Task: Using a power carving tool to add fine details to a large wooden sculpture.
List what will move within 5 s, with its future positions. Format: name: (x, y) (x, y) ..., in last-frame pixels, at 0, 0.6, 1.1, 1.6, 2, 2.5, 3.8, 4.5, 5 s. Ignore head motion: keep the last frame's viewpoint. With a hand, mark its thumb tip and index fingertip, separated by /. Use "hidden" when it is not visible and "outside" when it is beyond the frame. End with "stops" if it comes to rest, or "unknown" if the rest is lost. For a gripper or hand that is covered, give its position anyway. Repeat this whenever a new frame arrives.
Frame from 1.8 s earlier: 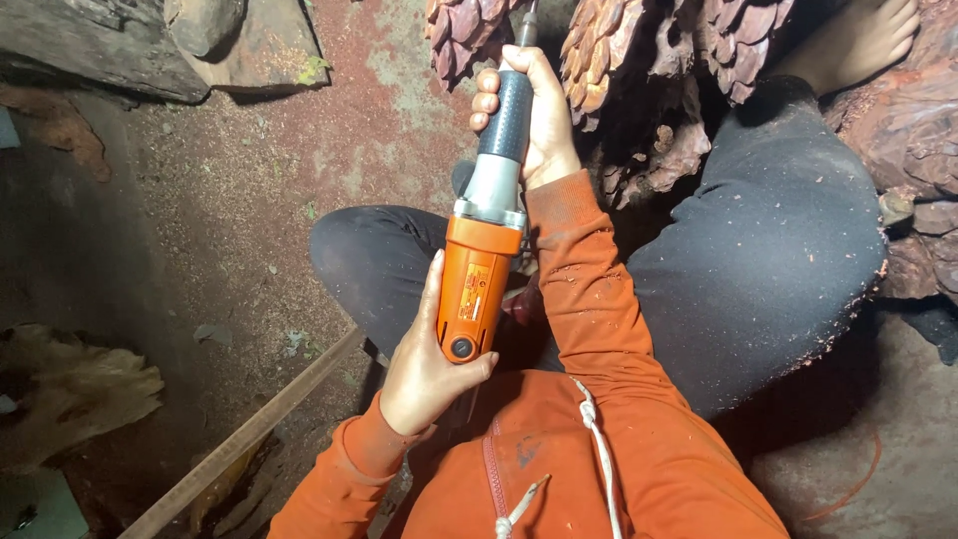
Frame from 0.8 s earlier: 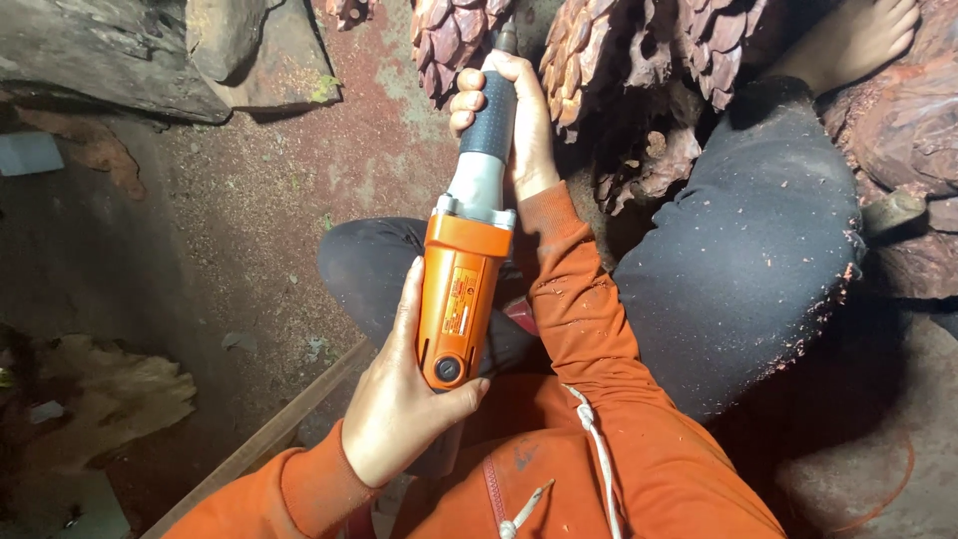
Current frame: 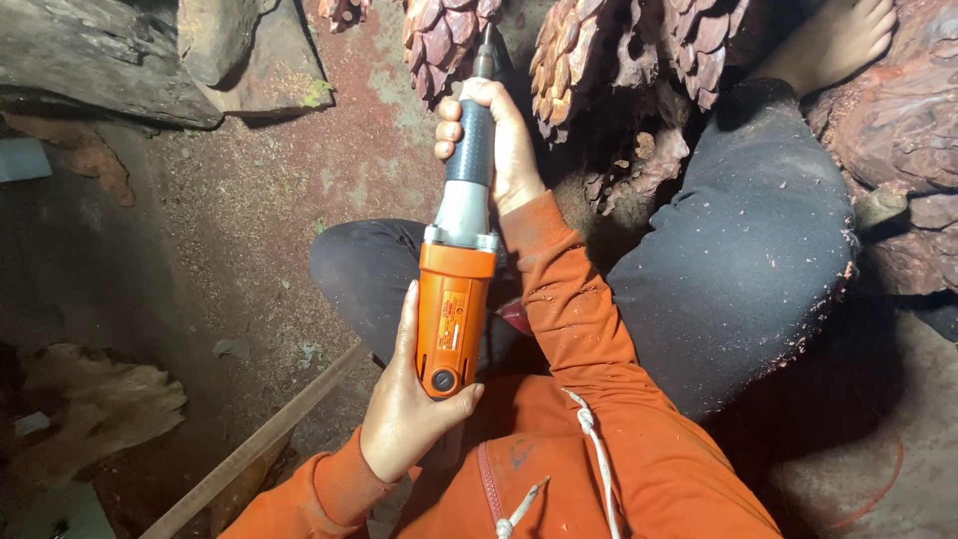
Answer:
left hand: (473, 396)/(411, 286) (470, 387)/(414, 274) (476, 385)/(417, 284) (473, 382)/(418, 287) (478, 382)/(421, 283) (477, 380)/(421, 271) (475, 395)/(421, 294) (492, 377)/(438, 288) (481, 369)/(435, 282)
right hand: (476, 89)/(471, 88) (489, 85)/(488, 86) (474, 96)/(472, 93) (474, 103)/(470, 101) (470, 95)/(469, 90) (474, 80)/(470, 76) (474, 110)/(471, 101) stops

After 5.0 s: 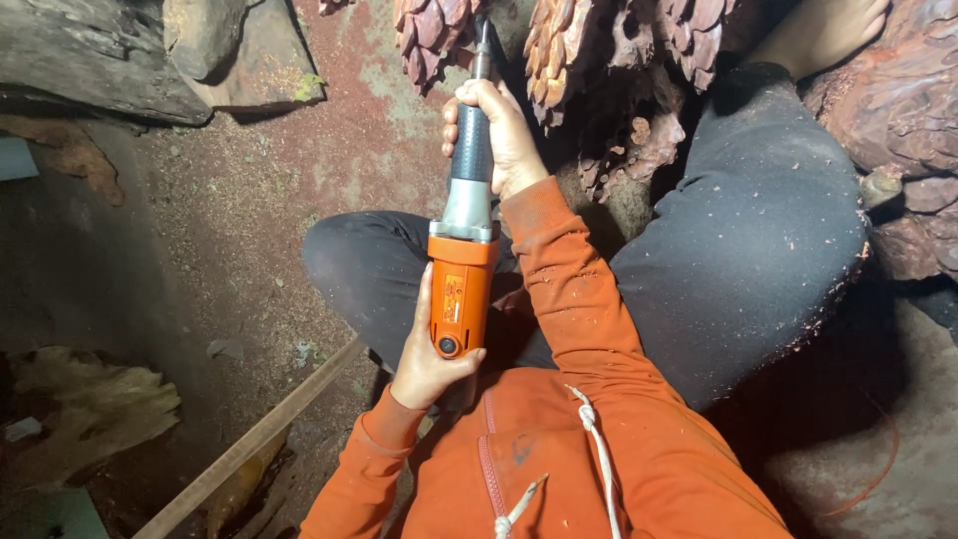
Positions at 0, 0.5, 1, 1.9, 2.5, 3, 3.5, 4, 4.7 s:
orange electric die grinder: (464, 238) (461, 244) (459, 249) (463, 249) (462, 249) (450, 250) stops
right hand: (466, 92)/(467, 81) (456, 98)/(458, 84) (446, 106)/(450, 96) (456, 110)/(452, 70) (457, 115)/(452, 75) (454, 117)/(450, 82) (448, 118)/(450, 96) (442, 120)/(445, 108) (441, 121)/(443, 92)

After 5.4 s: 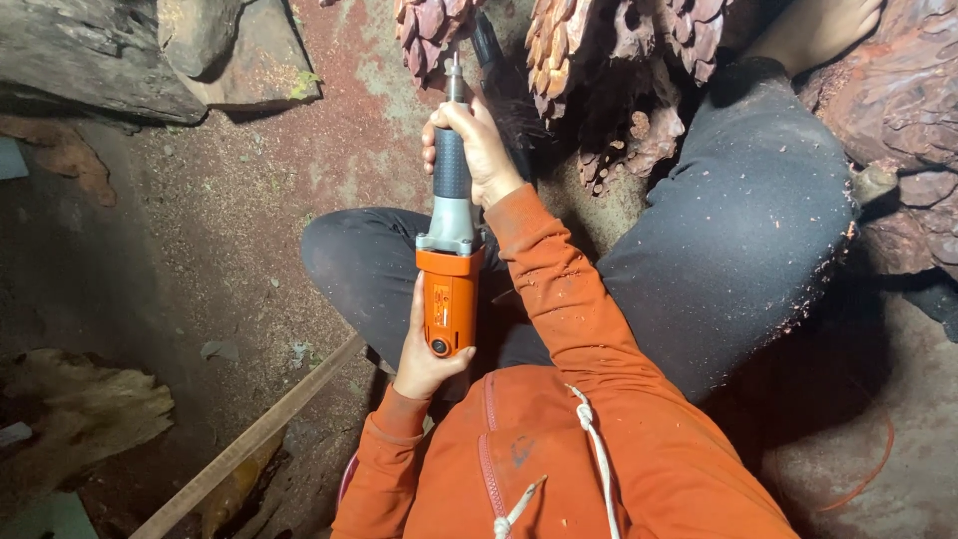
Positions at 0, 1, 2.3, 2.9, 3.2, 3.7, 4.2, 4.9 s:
orange electric die grinder: (449, 250) (448, 252) (450, 255) (445, 259) (445, 260) (448, 254) (446, 257) (437, 267)
left hand: (469, 351)/(423, 274) (477, 363)/(421, 284) (486, 359)/(420, 281) (484, 362)/(419, 284) (484, 363)/(419, 284) (485, 362)/(420, 280) (484, 364)/(419, 284) (476, 371)/(410, 293)
right hand: (438, 117)/(442, 107) (433, 113)/(436, 105) (437, 120)/(433, 100) (429, 124)/(433, 111) (427, 124)/(436, 114) (432, 115)/(433, 100) (428, 118)/(434, 112) (414, 134)/(425, 119)

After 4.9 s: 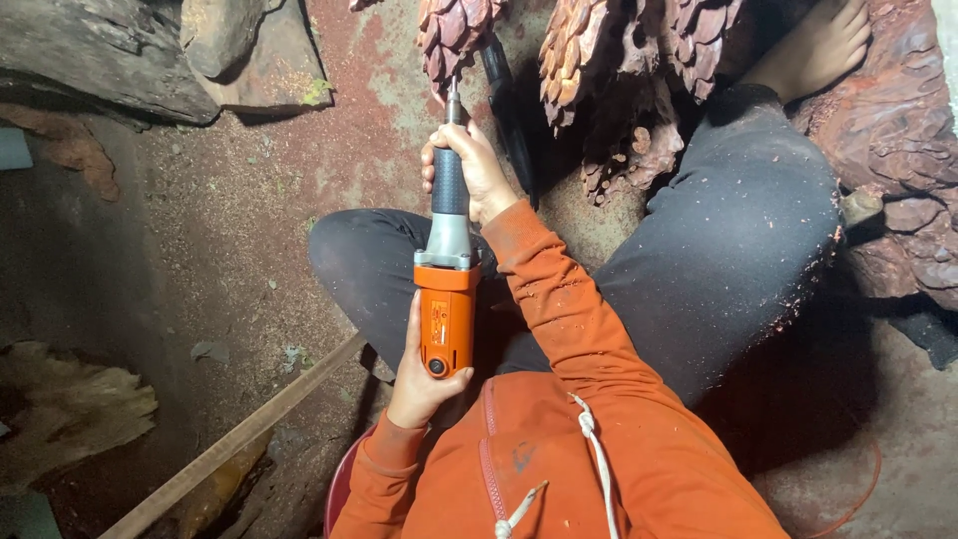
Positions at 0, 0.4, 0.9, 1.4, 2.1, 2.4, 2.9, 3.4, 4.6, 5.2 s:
right hand: (432, 137)/(443, 125) (423, 143)/(433, 131) (422, 144)/(431, 132) (421, 144)/(427, 136) (427, 138)/(425, 115) (426, 141)/(423, 121) (418, 150)/(417, 129) (425, 144)/(427, 129) (437, 136)/(425, 104) (433, 133)/(441, 114)

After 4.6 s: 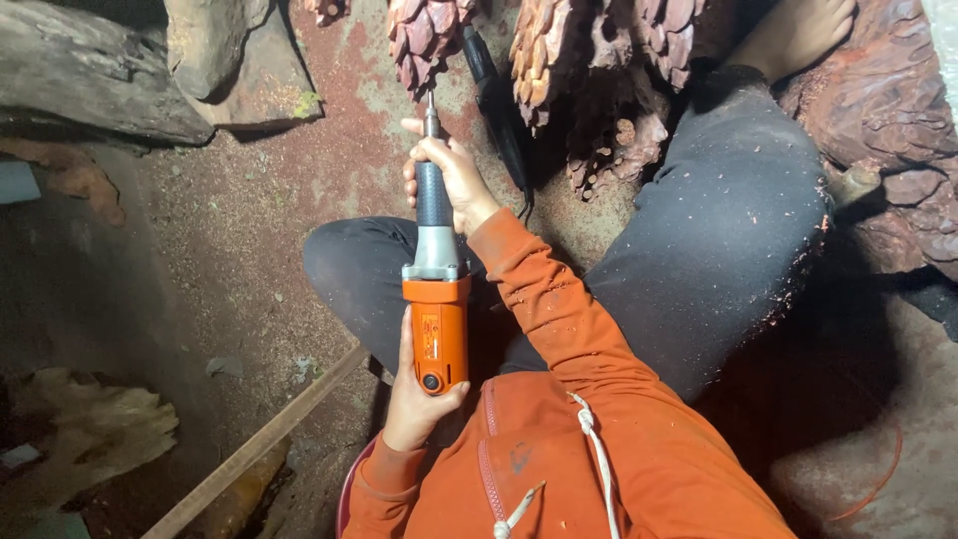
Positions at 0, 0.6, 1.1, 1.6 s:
left hand: (464, 390)/(411, 311) (470, 365)/(413, 298) stops
right hand: (419, 152)/(406, 120) (416, 148)/(424, 128) stops

